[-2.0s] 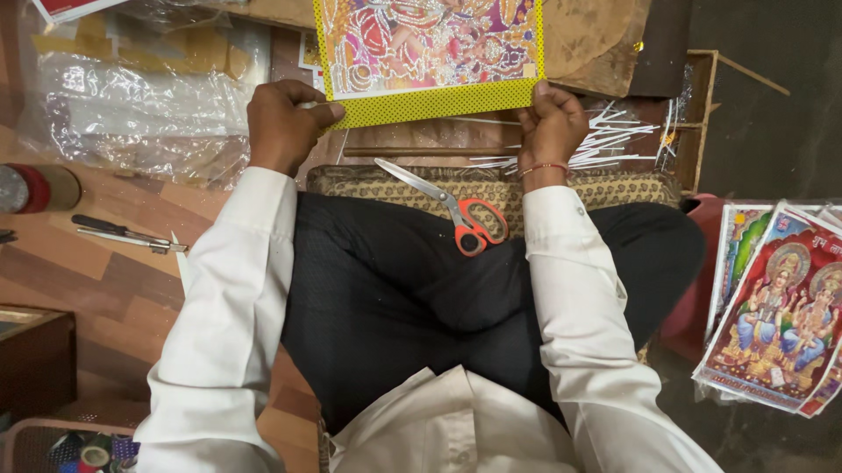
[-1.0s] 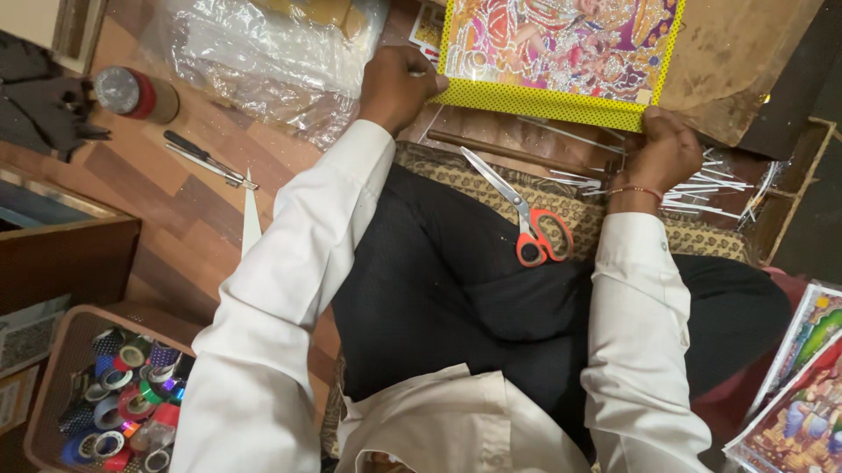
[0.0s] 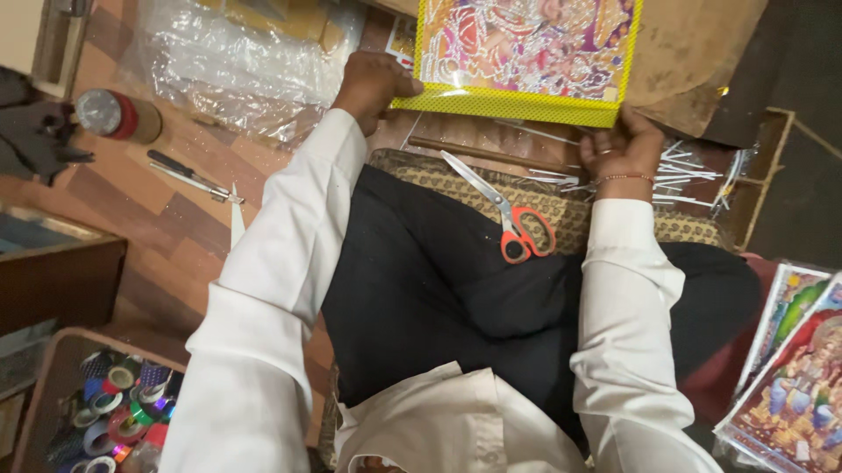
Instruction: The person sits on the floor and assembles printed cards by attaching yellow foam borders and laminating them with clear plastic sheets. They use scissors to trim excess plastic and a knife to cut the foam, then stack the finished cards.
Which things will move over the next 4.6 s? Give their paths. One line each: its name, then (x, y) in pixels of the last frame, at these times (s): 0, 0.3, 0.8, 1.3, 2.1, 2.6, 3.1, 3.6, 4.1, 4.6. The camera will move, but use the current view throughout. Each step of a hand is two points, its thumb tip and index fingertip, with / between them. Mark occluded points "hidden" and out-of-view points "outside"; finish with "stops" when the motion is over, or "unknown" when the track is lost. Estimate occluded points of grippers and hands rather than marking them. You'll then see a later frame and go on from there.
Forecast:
deity picture card with yellow border: (526, 37) (524, 26) (538, 20) (565, 9) (575, 7) (575, 7) (575, 7) (575, 7) (574, 1) outside
orange-handled scissors: (507, 210) (507, 210) (507, 210) (507, 210) (504, 214) (458, 187) (466, 174) (475, 185) (493, 196) (493, 196)
yellow dotted tape roll: hidden hidden hidden hidden (446, 95) (452, 96) (452, 96) (438, 62) hidden hidden
left hand: (417, 85)/(408, 80) (420, 77)/(410, 68) (428, 79)/(419, 72) (461, 85)/(459, 79) (466, 77)/(461, 68) (471, 78)/(462, 75) (471, 81)/(461, 75) (439, 40)/(438, 40) outside outside
right hand: (629, 106)/(621, 104) (624, 103)/(626, 97) (509, 119)/(523, 66) (493, 147)/(490, 102) (524, 202)/(503, 213) (471, 185)/(454, 180) (467, 180)/(462, 169) (464, 208)/(474, 179) (571, 103)/(558, 96) (621, 43)/(634, 31)

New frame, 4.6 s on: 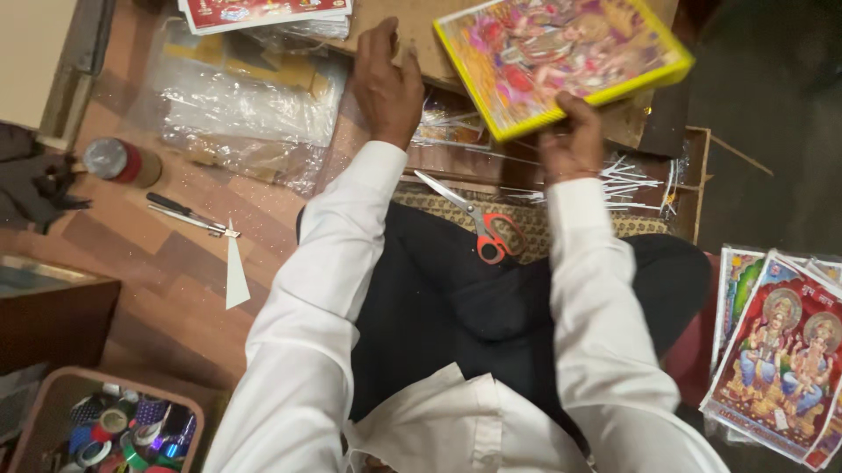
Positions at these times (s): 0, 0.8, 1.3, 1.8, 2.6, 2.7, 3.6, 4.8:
deity picture card with yellow border: (559, 53) (451, 123) (483, 133) (489, 142) (493, 142) (483, 145) (472, 139) (480, 135)
left hand: (409, 50)/(394, 16) (369, 116)/(345, 59) (482, 119)/(472, 113) (478, 114)/(465, 116) (479, 112)/(465, 91) (475, 108)/(458, 95) (397, 94)/(393, 102) (408, 87)/(404, 91)
right hand: (563, 86)/(571, 77) (516, 130)/(501, 113) (501, 132)/(487, 112) (575, 148)/(572, 131) (569, 139)/(606, 116) (503, 169)/(519, 134) (494, 165)/(499, 127) (560, 148)/(573, 119)

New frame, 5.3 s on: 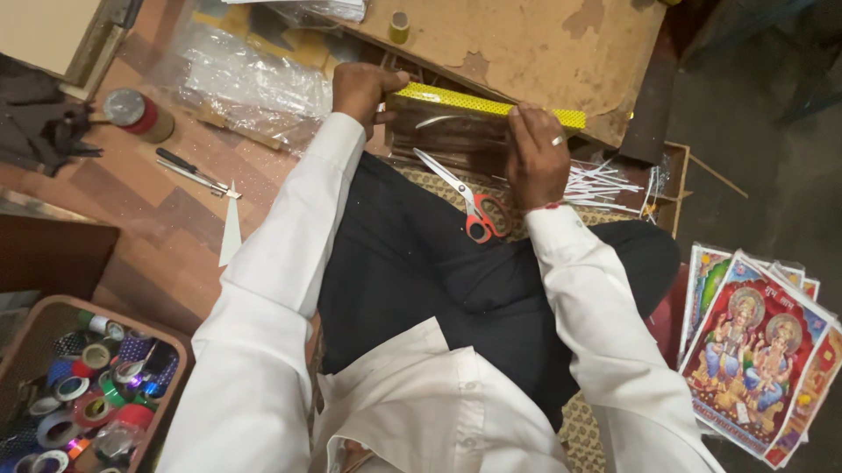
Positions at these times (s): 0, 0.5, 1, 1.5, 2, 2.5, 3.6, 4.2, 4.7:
deity picture card with yellow border: (471, 121) (457, 123) (469, 124) (476, 125) (511, 102) (518, 94) (490, 61) (495, 64) (494, 67)
left hand: (405, 76)/(398, 79) (395, 80)/(392, 73) (500, 109)/(501, 104) (409, 95)/(402, 79) (438, 10)/(428, 4) (445, 67)/(422, 43) (464, 114)/(464, 115) (387, 58)/(381, 27) (403, 39)/(395, 29)
right hand: (517, 133)/(515, 110) (517, 117)/(517, 105) (514, 114)/(513, 100) (556, 125)/(557, 118) (623, 95)/(612, 88) (581, 134)/(568, 139) (521, 127)/(515, 128) (523, 137)/(519, 135) (476, 193)/(473, 188)

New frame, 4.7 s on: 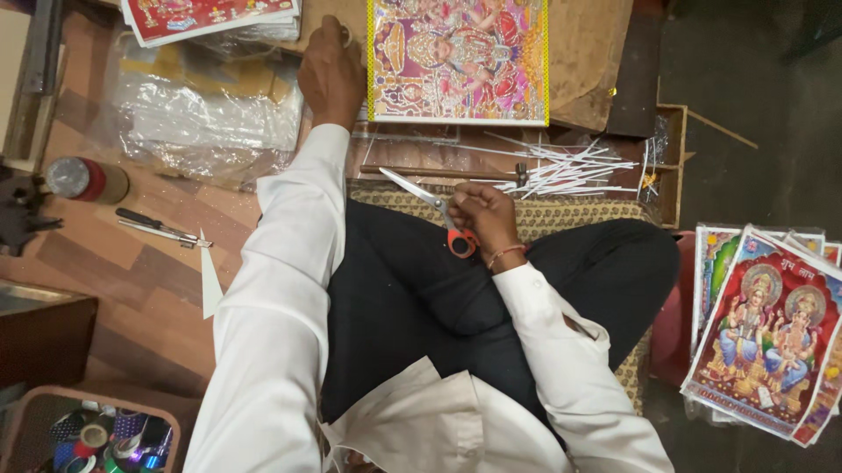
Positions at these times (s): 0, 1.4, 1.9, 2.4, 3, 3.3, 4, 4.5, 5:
deity picture card with yellow border: (458, 53) (458, 53) (457, 62) (452, 81) (452, 86) (454, 85) (461, 82) stops
yellow dotted tape roll: (345, 38) (451, 166) (384, 149) (358, 144) (357, 137) (359, 135) hidden hidden hidden
left hand: (353, 41)/(341, 33) (460, 184)/(447, 172) (400, 158)/(383, 154) (372, 154)/(343, 161) (361, 141)/(352, 140) (363, 139)/(354, 139) (370, 137)/(361, 136) stops
right hand: (459, 194)/(456, 188) (470, 168)/(472, 167) (538, 137)/(543, 141) (540, 146)/(544, 153) (546, 144)/(550, 151) (548, 144)/(552, 149) (551, 139)/(556, 138) stops

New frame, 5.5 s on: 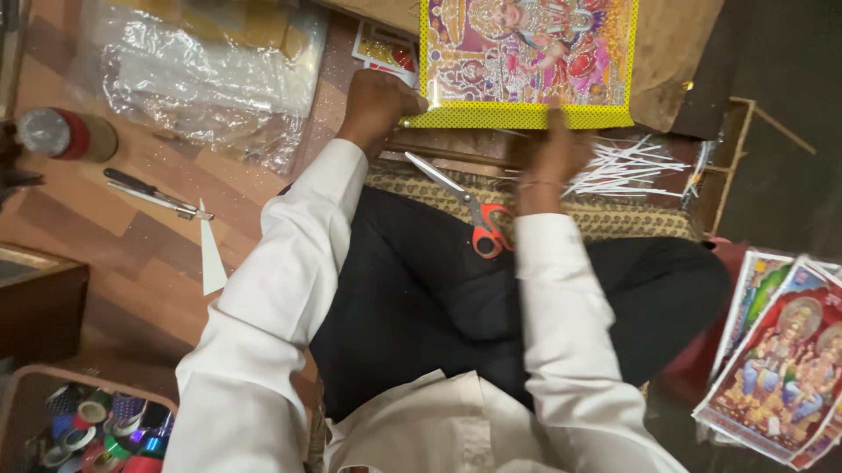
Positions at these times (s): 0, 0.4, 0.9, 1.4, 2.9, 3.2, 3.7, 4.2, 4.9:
deity picture card with yellow border: (529, 39) (541, 27) (554, 17) (554, 17) (554, 17) (552, 18) (593, 20) (476, 95) (491, 107)
orange-handled scissors: (474, 205) (474, 205) (474, 203) (492, 211) (474, 217) (473, 224) stops
yellow dotted tape roll: (407, 120) (424, 117) (442, 105) (440, 102) outside outside outside stops
left hand: (423, 105)/(417, 102) (431, 101)/(433, 101) (452, 94)/(452, 91) (453, 93)/(446, 87) (387, 5)/outside outside outside (422, 73)/(396, 27) (494, 89)/(487, 65)
right hand: (553, 105)/(582, 98) (448, 101)/(458, 101) (491, 232)/(501, 211) (489, 214)/(491, 215) (498, 238)/(495, 208) (567, 102)/(545, 103) (593, 71)/(598, 65) (560, 91)/(550, 71) (507, 102)/(510, 70)

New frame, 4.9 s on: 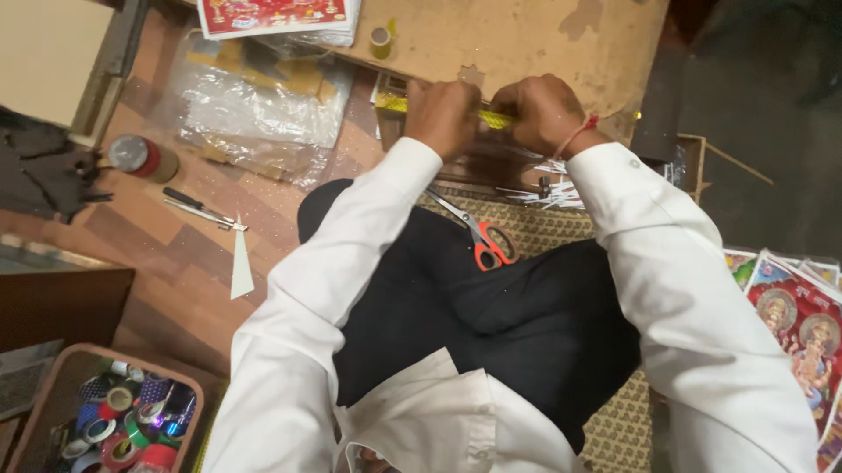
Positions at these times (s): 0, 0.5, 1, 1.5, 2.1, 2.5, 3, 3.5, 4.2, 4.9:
deity picture card with yellow border: (480, 131) (484, 136) (477, 136) (470, 140) (457, 140) (458, 138) (479, 133) (483, 136) (480, 134) (474, 148)
left hand: (483, 122)/(476, 104) (477, 114)/(462, 106) (477, 116)/(460, 104) (476, 109)/(468, 102) (396, 118)/(385, 98) (394, 89)/(390, 97) (396, 86)/(393, 95) (401, 88)/(394, 90) (392, 79)/(391, 76) (511, 135)/(516, 127)
right hand: (494, 133)/(495, 110) (557, 133)/(559, 124) (562, 115)/(563, 121) (498, 155)/(493, 130) (481, 151)/(481, 120) (485, 147)/(484, 119) (399, 150)/(397, 113) (418, 132)/(409, 112) (428, 113)/(419, 98) (541, 135)/(532, 122)

